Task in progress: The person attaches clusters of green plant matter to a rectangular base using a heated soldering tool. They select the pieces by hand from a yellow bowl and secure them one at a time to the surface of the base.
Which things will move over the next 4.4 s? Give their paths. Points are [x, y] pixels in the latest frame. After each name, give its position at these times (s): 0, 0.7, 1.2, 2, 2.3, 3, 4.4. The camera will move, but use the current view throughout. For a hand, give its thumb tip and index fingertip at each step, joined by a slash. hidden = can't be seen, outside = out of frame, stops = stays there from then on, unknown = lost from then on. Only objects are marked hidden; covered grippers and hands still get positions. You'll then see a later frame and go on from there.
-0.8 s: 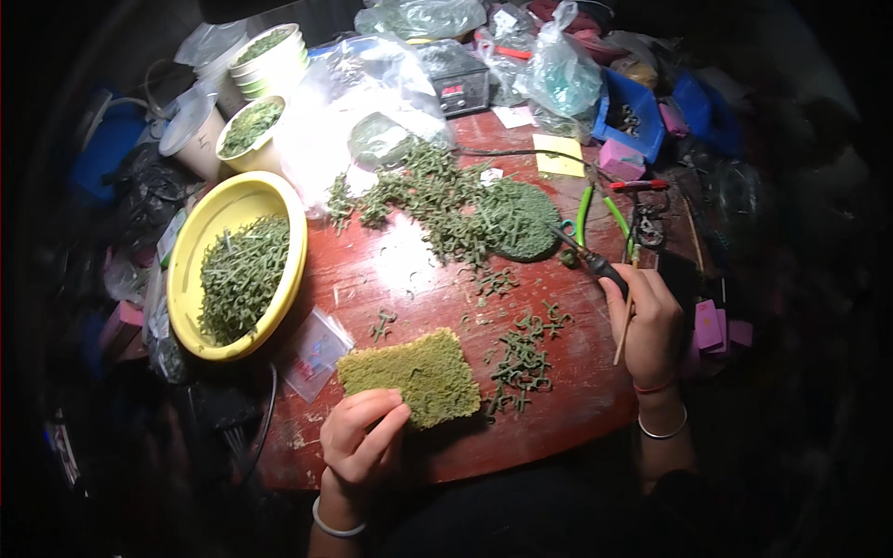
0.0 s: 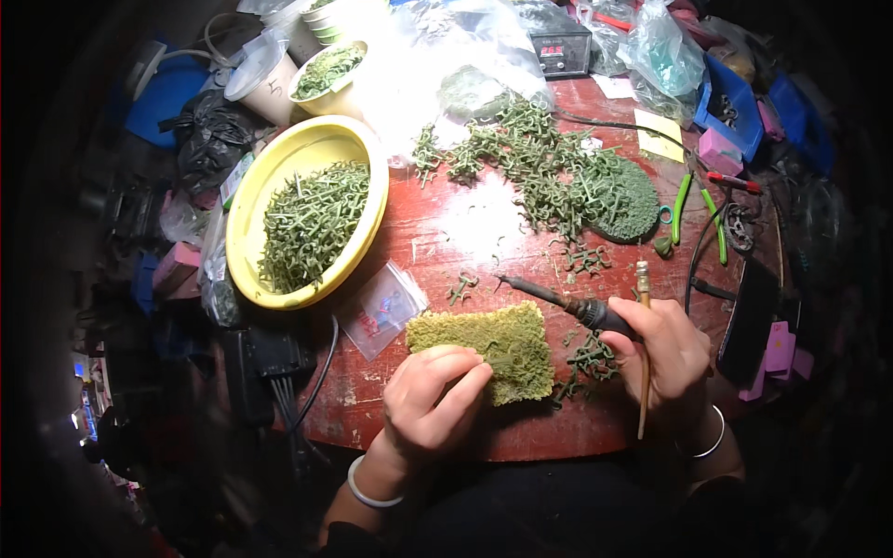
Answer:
black soldering iron: [579, 308] [571, 334] [576, 328] [563, 338] [560, 336] [558, 330] [565, 351]
wooden-handled brush tool: [645, 349] [635, 363] [642, 360] [632, 363] [630, 361] [631, 352] [636, 371]
small green plant sprig: [494, 354] [498, 354] [497, 356] [498, 356] [496, 355] [495, 374] [495, 376]
right hand: [608, 336]/[625, 301] [593, 358]/[608, 325] [600, 354]/[614, 318] [592, 363]/[603, 326] [590, 360]/[600, 325] [591, 354]/[598, 323] [588, 371]/[608, 345]

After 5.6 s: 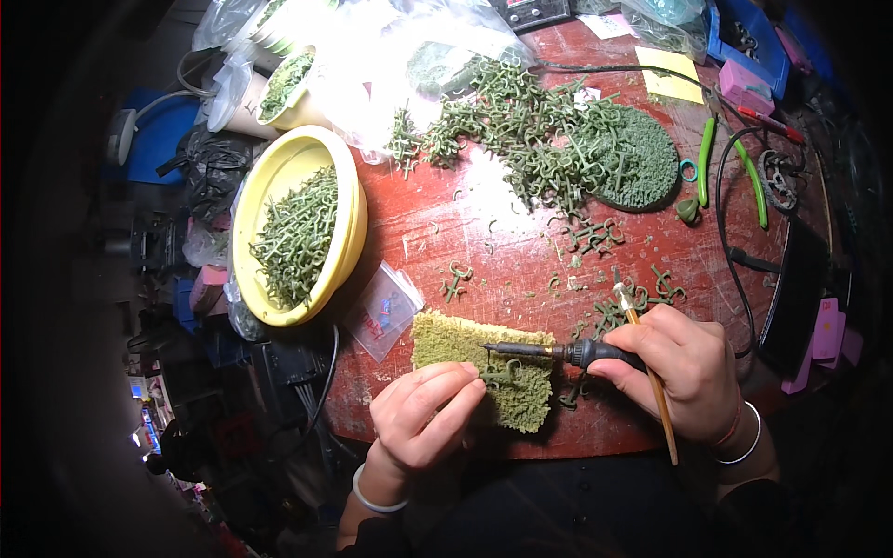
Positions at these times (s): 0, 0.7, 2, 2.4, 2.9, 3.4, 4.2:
black soldering iron: hidden [569, 351] [573, 351] [585, 327] [607, 318] [599, 324] [601, 324]
wooden-handled brush tool: hidden [654, 372] [657, 372] [675, 359] [693, 357] stops
small green plant sprig: hidden [498, 373] hidden [496, 368] [506, 315] stops

